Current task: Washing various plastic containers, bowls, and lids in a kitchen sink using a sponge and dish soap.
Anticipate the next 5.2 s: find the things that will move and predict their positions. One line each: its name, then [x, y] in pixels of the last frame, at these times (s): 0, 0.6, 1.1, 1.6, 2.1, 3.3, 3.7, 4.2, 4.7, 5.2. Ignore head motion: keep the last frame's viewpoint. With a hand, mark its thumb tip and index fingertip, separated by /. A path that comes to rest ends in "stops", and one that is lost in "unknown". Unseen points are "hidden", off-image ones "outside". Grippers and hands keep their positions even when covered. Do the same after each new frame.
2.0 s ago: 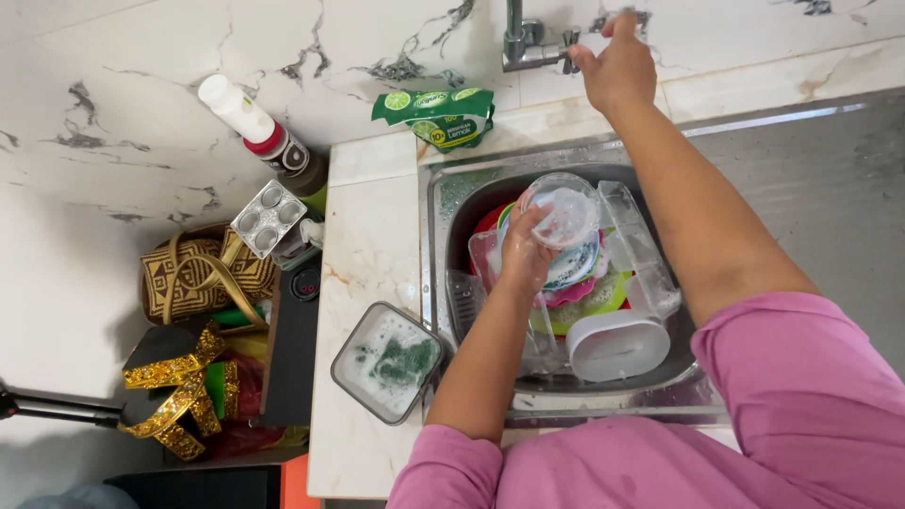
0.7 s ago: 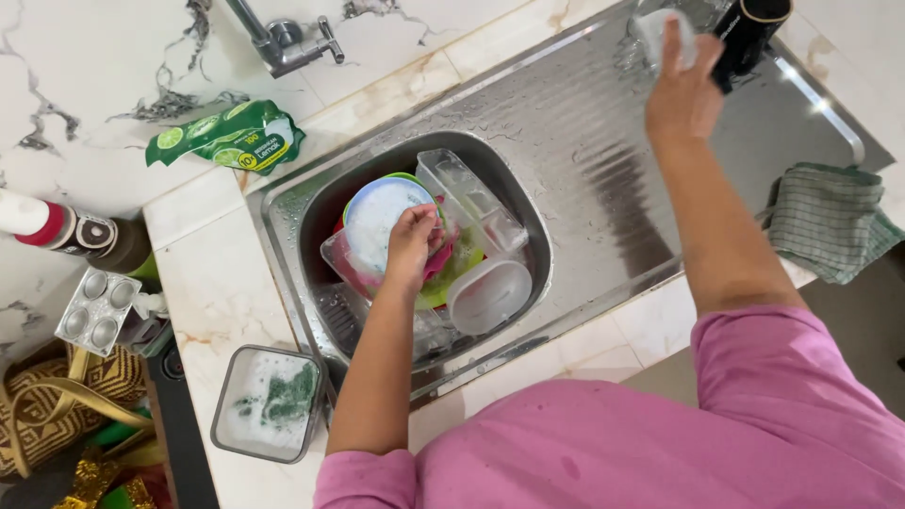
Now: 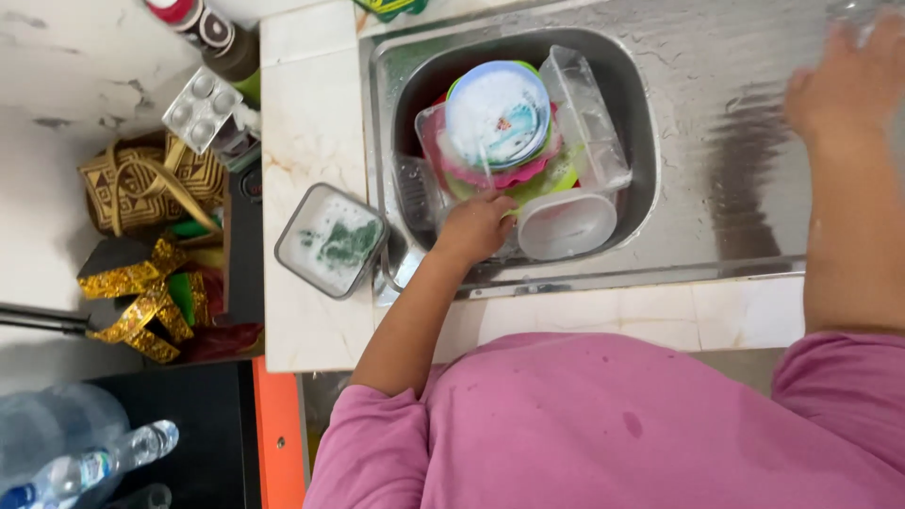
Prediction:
small clear plastic bowl: [486, 228] [468, 225] [500, 207] [509, 180] [469, 169] [470, 132] [453, 120] [458, 128] [460, 133] [454, 144]
green and yellow sponge: [348, 243] [348, 243] [348, 243] [330, 231] [440, 114] [471, 164] [481, 144] [470, 149] [453, 145] [463, 143]
left hand: [510, 216]/[512, 204] [455, 224]/[456, 207] [486, 206]/[491, 195] [504, 211]/[503, 191] [482, 191]/[479, 154] [467, 149]/[467, 129] [456, 142]/[453, 121] [445, 142]/[446, 126] [472, 147]/[482, 127] [459, 145]/[471, 127]
right hand: [801, 85]/[834, 44] [475, 231]/[474, 188] [462, 167]/[455, 161] [348, 215]/[348, 198] [458, 103]/[449, 94] [487, 121]/[487, 104] [484, 109]/[485, 94] [475, 121]/[487, 98] [450, 126]/[461, 108] [447, 135]/[452, 114]

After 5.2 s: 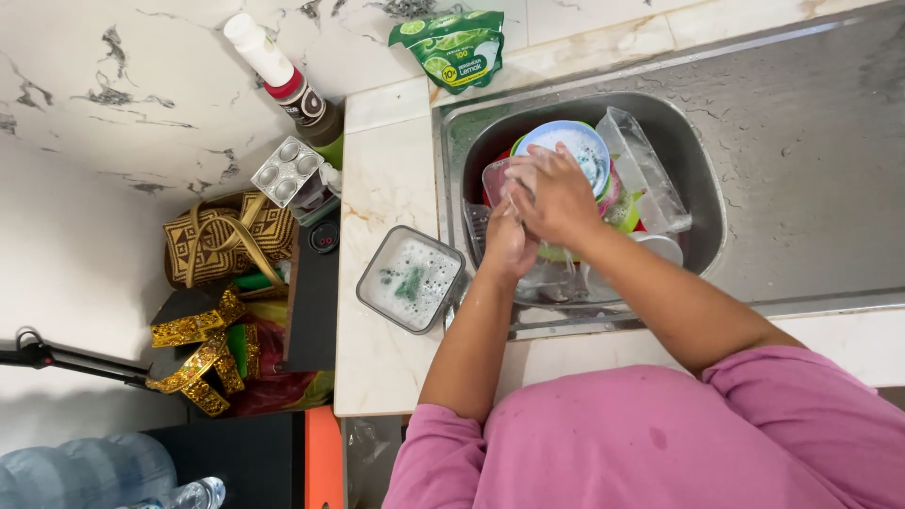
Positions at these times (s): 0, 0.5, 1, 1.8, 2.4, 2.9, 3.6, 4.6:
small clear plastic bowl: [520, 188] [549, 200] [552, 184] [542, 191] [549, 196] [538, 195] [544, 192] [532, 194]
green and yellow sponge: [538, 184] [543, 184] [557, 150] [538, 188] [534, 198] [531, 207] [537, 203] [528, 190]
left hand: [521, 190]/[530, 175] [528, 193]/[538, 176] [513, 182]/[526, 178] [526, 194]/[526, 157] [531, 195]/[530, 159] [519, 189]/[522, 157] stops
right hand: [518, 179]/[521, 161] [534, 158]/[536, 147] [549, 134]/[541, 138] [538, 222]/[536, 203] [546, 206]/[534, 184] [536, 211]/[535, 179] [545, 208]/[540, 182] [550, 244]/[534, 217]

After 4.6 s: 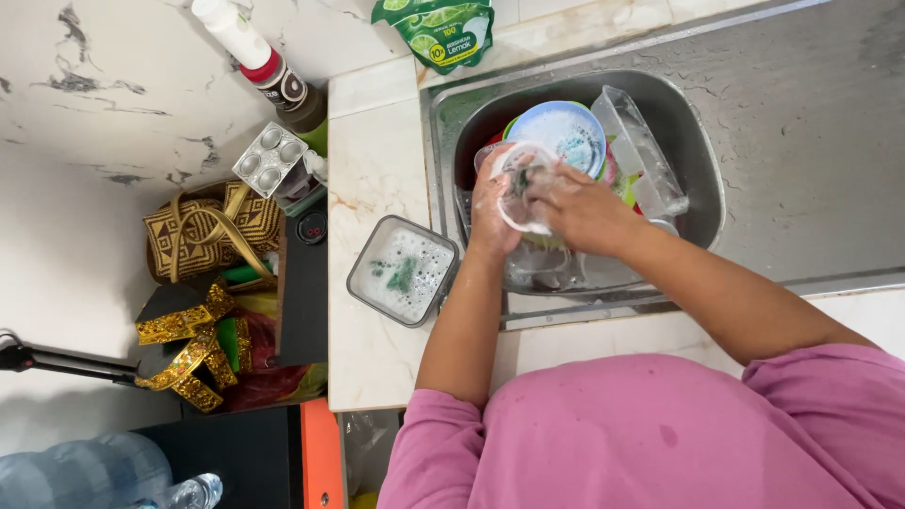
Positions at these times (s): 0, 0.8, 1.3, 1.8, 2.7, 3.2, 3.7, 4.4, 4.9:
small clear plastic bowl: [525, 187] [539, 168] [557, 145] [568, 177] [585, 146] [581, 165] [576, 165] [572, 172] [591, 194]
green and yellow sponge: [520, 182] [549, 158] [552, 192] [585, 188] [610, 164] [594, 190] [581, 157] [583, 200] [631, 138]
left hand: [505, 177]/[512, 145] [516, 163]/[521, 135] [538, 168]/[526, 130] [541, 175]/[541, 136] [568, 174]/[560, 132] [551, 163]/[549, 139] [551, 164]/[551, 142] [549, 163]/[546, 142] [549, 187]/[557, 181]
right hand: [543, 237]/[527, 210] [555, 210]/[536, 188] [556, 212]/[546, 188] [581, 212]/[571, 203] [599, 203]/[577, 185] [573, 225]/[568, 209] [584, 190]/[580, 184] [571, 215]/[565, 185] [589, 156]/[587, 155]

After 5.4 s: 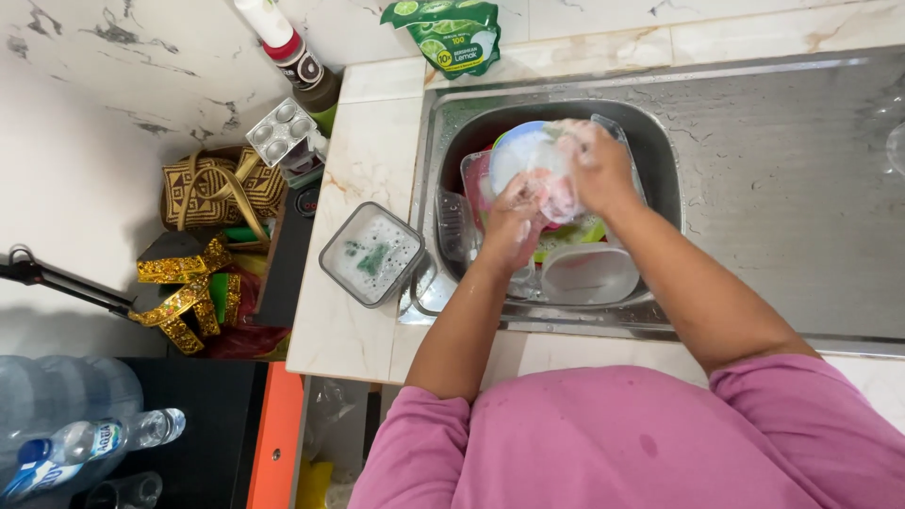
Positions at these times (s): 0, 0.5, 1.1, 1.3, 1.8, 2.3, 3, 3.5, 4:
small clear plastic bowl: [552, 187] [540, 189] [542, 201] [542, 193] [514, 180] [525, 201] [552, 179] [561, 153] [569, 125]
green and yellow sponge: [568, 139] [528, 152] [542, 176] [561, 154] [561, 155] [404, 251] stops
left hand: [542, 189]/[547, 170] [538, 188]/[542, 169] [538, 205]/[541, 181] [531, 192]/[534, 171] [499, 187]/[500, 172] [478, 218]/[497, 195] [526, 187]/[528, 170] [547, 159]/[548, 138] [568, 142]/[577, 104]
right hand: [559, 158]/[557, 141] [534, 170]/[529, 158] [544, 179]/[544, 170] [560, 180]/[557, 164] [559, 163]/[566, 155] [433, 237]/[426, 215] outside [594, 27]/[603, 1] [577, 92]/[572, 91]

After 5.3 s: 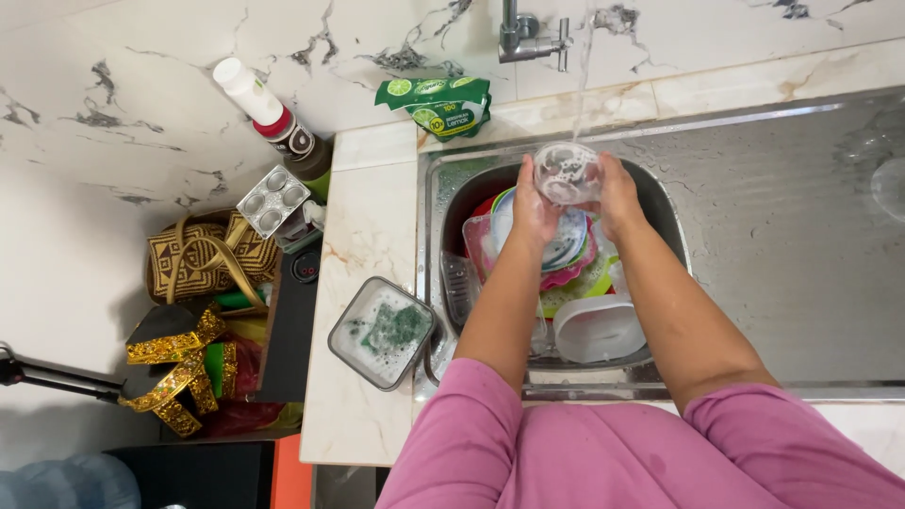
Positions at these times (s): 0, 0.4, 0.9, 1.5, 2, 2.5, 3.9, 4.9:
small clear plastic bowl: [567, 173] [575, 187] [578, 172] [562, 181] [583, 170] [552, 172] [566, 178] [543, 200]
left hand: [526, 159]/[557, 156] [546, 184]/[547, 168] [547, 185]/[562, 183] [553, 203]/[540, 168] [586, 197]/[570, 147] [522, 169]/[550, 159] [547, 155]/[551, 162] [505, 194]/[521, 201]
right hand: [607, 150]/[591, 167] [601, 171]/[592, 184] [608, 177]/[602, 166] [576, 170]/[588, 166] [591, 164]/[578, 163] [548, 171]/[558, 147] [565, 132]/[574, 147] [571, 67]/[594, 68]

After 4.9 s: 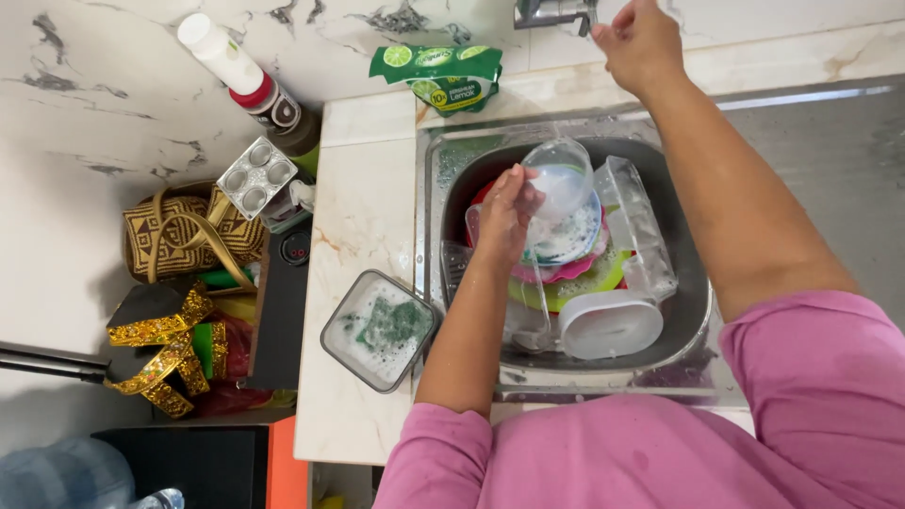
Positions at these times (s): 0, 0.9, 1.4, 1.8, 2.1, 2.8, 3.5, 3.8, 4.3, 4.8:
small clear plastic bowl: [557, 177] [880, 151] hidden hidden hidden hidden hidden hidden hidden hidden
green and yellow sponge: [392, 324] [392, 324] [392, 324] [392, 324] [392, 324] [374, 306] [431, 223] [500, 271] [541, 219] [521, 242]
small ribbed clear plastic lid: [455, 271] [455, 271] [463, 264] [468, 258] [471, 250] [477, 258] [484, 268] [501, 279] [560, 287] [510, 270]
long rectangular clear plastic container: [636, 229] [636, 229] [636, 229] [643, 226] [615, 231] stops
left hand: [517, 169]/[533, 177] [588, 208]/[596, 200] [509, 224]/[509, 210] [485, 260]/[479, 242] [494, 256]/[457, 231] [527, 283]/[517, 259] [488, 285]/[486, 242] [500, 264]/[512, 217] [505, 245]/[562, 221] [469, 204]/[537, 190]
right hand: [594, 29]/[619, 30] [824, 184]/outside [826, 200]/[860, 173] [608, 277]/[600, 249] [572, 268]/[575, 244] [395, 282]/[391, 276] [445, 182]/[443, 189] [512, 260]/[502, 234] [548, 200]/[544, 188] [537, 215]/[536, 188]

